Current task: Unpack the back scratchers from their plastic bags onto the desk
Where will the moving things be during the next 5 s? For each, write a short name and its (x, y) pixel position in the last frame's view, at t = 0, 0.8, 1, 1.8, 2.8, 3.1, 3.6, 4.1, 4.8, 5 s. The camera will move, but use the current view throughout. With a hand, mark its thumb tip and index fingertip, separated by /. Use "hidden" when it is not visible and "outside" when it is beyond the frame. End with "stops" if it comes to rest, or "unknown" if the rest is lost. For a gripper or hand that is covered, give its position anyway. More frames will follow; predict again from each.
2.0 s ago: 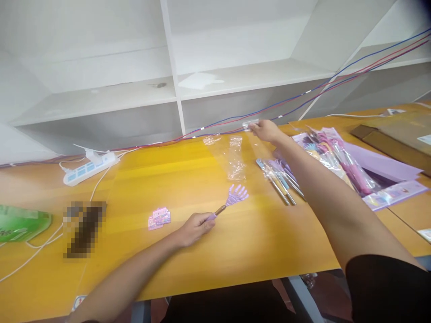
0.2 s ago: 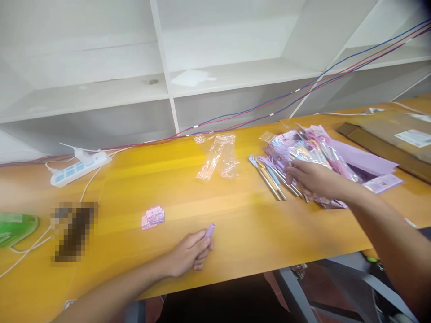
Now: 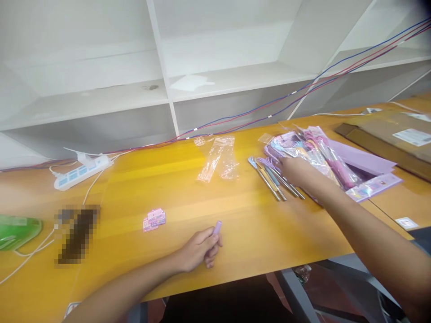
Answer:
purple handle grip: (216, 231) (213, 228) (252, 189) (283, 170) stops
clear plastic bag: (211, 163) (211, 163) (211, 163) (211, 163) (215, 167) (215, 166) (219, 157) (222, 163) (237, 157) (235, 157)
bunch of clear plastic bags: (228, 160) (228, 160) (228, 160) (225, 161) (221, 168) stops
left hand: (218, 235)/(219, 247) (219, 230)/(224, 231) (217, 229)/(222, 221) (214, 224)/(217, 221) (212, 160)/(209, 153) (212, 163)/(208, 155) (207, 152)/(209, 154) (228, 166)/(222, 163) (217, 170)/(210, 162) (219, 172)/(215, 159)

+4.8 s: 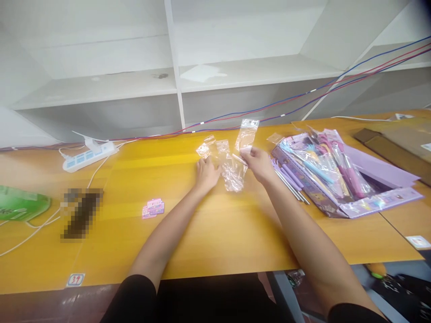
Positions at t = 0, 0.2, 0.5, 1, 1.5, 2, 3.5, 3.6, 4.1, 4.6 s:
clear plastic bag: (241, 153) (239, 154) (223, 161) (225, 163) (222, 159) (230, 158) (238, 164) (240, 165) (245, 169) (242, 171)
bunch of clear plastic bags: (221, 163) (223, 164) (221, 163) (225, 165) (223, 162) (231, 161) (238, 167) (240, 168) (244, 170) (242, 172)
blue back scratcher with metal shaft: hidden hidden hidden hidden hidden hidden (322, 142) (327, 136) (306, 126) (189, 193)
blue handle grip: hidden hidden hidden hidden hidden hidden hidden hidden (288, 168) (185, 224)
clear plastic bag: hidden hidden hidden hidden hidden hidden (321, 131) (330, 126) (309, 126) (189, 203)
left hand: (220, 166)/(213, 157) (221, 168)/(218, 154) (212, 161)/(210, 154) (222, 165)/(219, 154) (215, 163)/(218, 159) (229, 169)/(233, 161) (247, 180)/(250, 171) (250, 183)/(253, 173) (244, 169)/(248, 158) (195, 180)/(196, 179)
right hand: (238, 149)/(239, 156) (236, 146)/(236, 155) (220, 158)/(224, 151) (224, 159)/(229, 149) (217, 167)/(222, 156) (232, 159)/(234, 147) (316, 154)/(324, 152) (318, 152)/(326, 150) (293, 140)/(293, 141) (198, 186)/(205, 196)

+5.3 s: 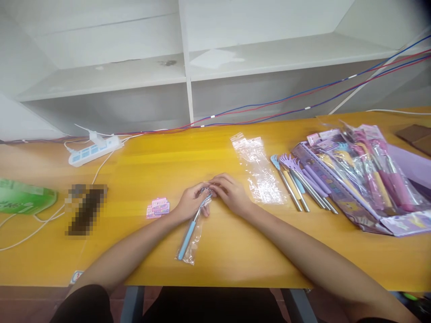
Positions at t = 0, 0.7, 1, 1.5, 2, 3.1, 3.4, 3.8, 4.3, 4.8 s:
blue back scratcher with metal shaft: (201, 206) (203, 188) (185, 172) (179, 169) (177, 169) (171, 168) (172, 168) (172, 168) (172, 175) (180, 185)
blue handle grip: (187, 240) (195, 214) (195, 199) (189, 197) (189, 197) (191, 194) (191, 195) (190, 196) (189, 202) (187, 214)
clear plastic bag: (196, 224) (203, 192) (185, 173) (180, 171) (180, 171) (171, 167) (172, 167) (170, 166) (170, 171) (148, 178)
left hand: (212, 189)/(214, 189) (206, 183)/(204, 185) (186, 166)/(186, 168) (182, 164)/(181, 163) (178, 161)/(179, 163) (172, 164)/(171, 163) (175, 167)/(172, 162) (165, 161)/(174, 162) (154, 160)/(163, 160) (130, 151)/(136, 161)
right hand: (213, 186)/(209, 184) (227, 172)/(222, 172) (203, 207)/(203, 196) (204, 206)/(202, 193) (203, 211)/(204, 194) (201, 207)/(200, 211) (201, 207)/(201, 208) (197, 212)/(201, 206) (193, 219)/(199, 212) (196, 236)/(193, 216)

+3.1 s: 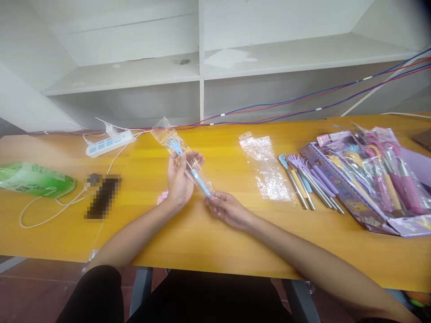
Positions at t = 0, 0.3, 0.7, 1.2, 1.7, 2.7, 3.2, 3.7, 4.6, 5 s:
blue back scratcher with metal shaft: (184, 160) (186, 160) (185, 160) (185, 166) (191, 177) (231, 180) (227, 250) (265, 202) (203, 207) (202, 211)
blue handle grip: (202, 185) (202, 186) (201, 186) (200, 191) (198, 203) (232, 202) (250, 263) (270, 232) (230, 219) (230, 221)
clear plastic bag: (184, 159) (185, 159) (183, 158) (184, 162) (181, 157) (242, 151) (255, 149) (257, 154) (260, 160) (260, 160)
left hand: (186, 155)/(184, 154) (190, 158)/(186, 154) (180, 152)/(188, 154) (173, 150)/(179, 151) (171, 132)/(168, 144) unknown
right hand: (211, 197)/(209, 202) (210, 197)/(210, 199) (207, 201)/(210, 198) (203, 208)/(207, 203) (205, 223)/(203, 205) (226, 204)/(224, 209) (244, 274)/(246, 279) (272, 225)/(260, 235) (229, 215)/(243, 228) (228, 226)/(242, 236)

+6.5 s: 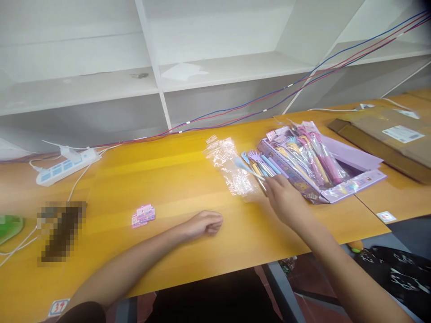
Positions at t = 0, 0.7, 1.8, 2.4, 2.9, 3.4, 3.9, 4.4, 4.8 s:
pink back scratcher with metal shaft: hidden hidden (330, 120) (186, 221) (192, 222) (191, 224) (192, 228) stops
pink handle grip: hidden hidden (297, 158) (173, 261) (181, 264) (180, 264) (179, 268) stops
clear plastic bag: hidden hidden (340, 108) (184, 235) (189, 238) stops
small pink label card: hidden hidden (376, 59) (195, 186) (195, 188) (195, 188) (200, 193) stops
left hand: (225, 218)/(213, 228) (228, 231)/(207, 226) (211, 202)/(205, 207) (193, 190)/(195, 192) (197, 195)/(197, 198) (197, 194)/(197, 196) (199, 199)/(200, 201) (198, 197)/(201, 198) (198, 199)/(201, 201)
right hand: (264, 188)/(258, 186) (278, 165)/(278, 165) (307, 133)/(313, 135) (195, 188)/(200, 186) (199, 190)/(196, 189) (199, 194)/(197, 192) (206, 189)/(208, 190) (212, 183)/(205, 190) (205, 188)/(204, 190)

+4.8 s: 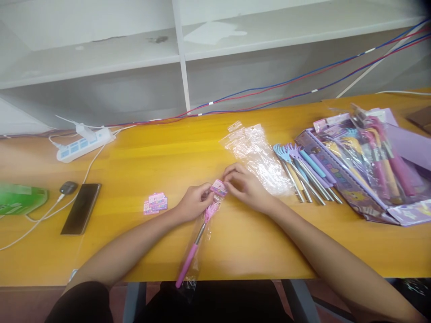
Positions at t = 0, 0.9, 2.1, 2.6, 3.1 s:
pink back scratcher with metal shaft: (205, 224) (204, 225) (231, 182) (244, 198) (213, 171)
pink handle grip: (187, 266) (187, 263) (218, 210) (217, 213) (202, 198)
clear plastic bag: (201, 234) (194, 247) (243, 170) (251, 157) (254, 152)
small pink label card: (219, 188) (154, 197) stops
left hand: (215, 193)/(218, 195) (213, 188)/(212, 187) (228, 222)/(224, 215) (226, 218)/(222, 221) (212, 195)/(203, 202)
right hand: (225, 183)/(224, 185) (177, 170)/(175, 169) (276, 132)/(266, 153) unknown

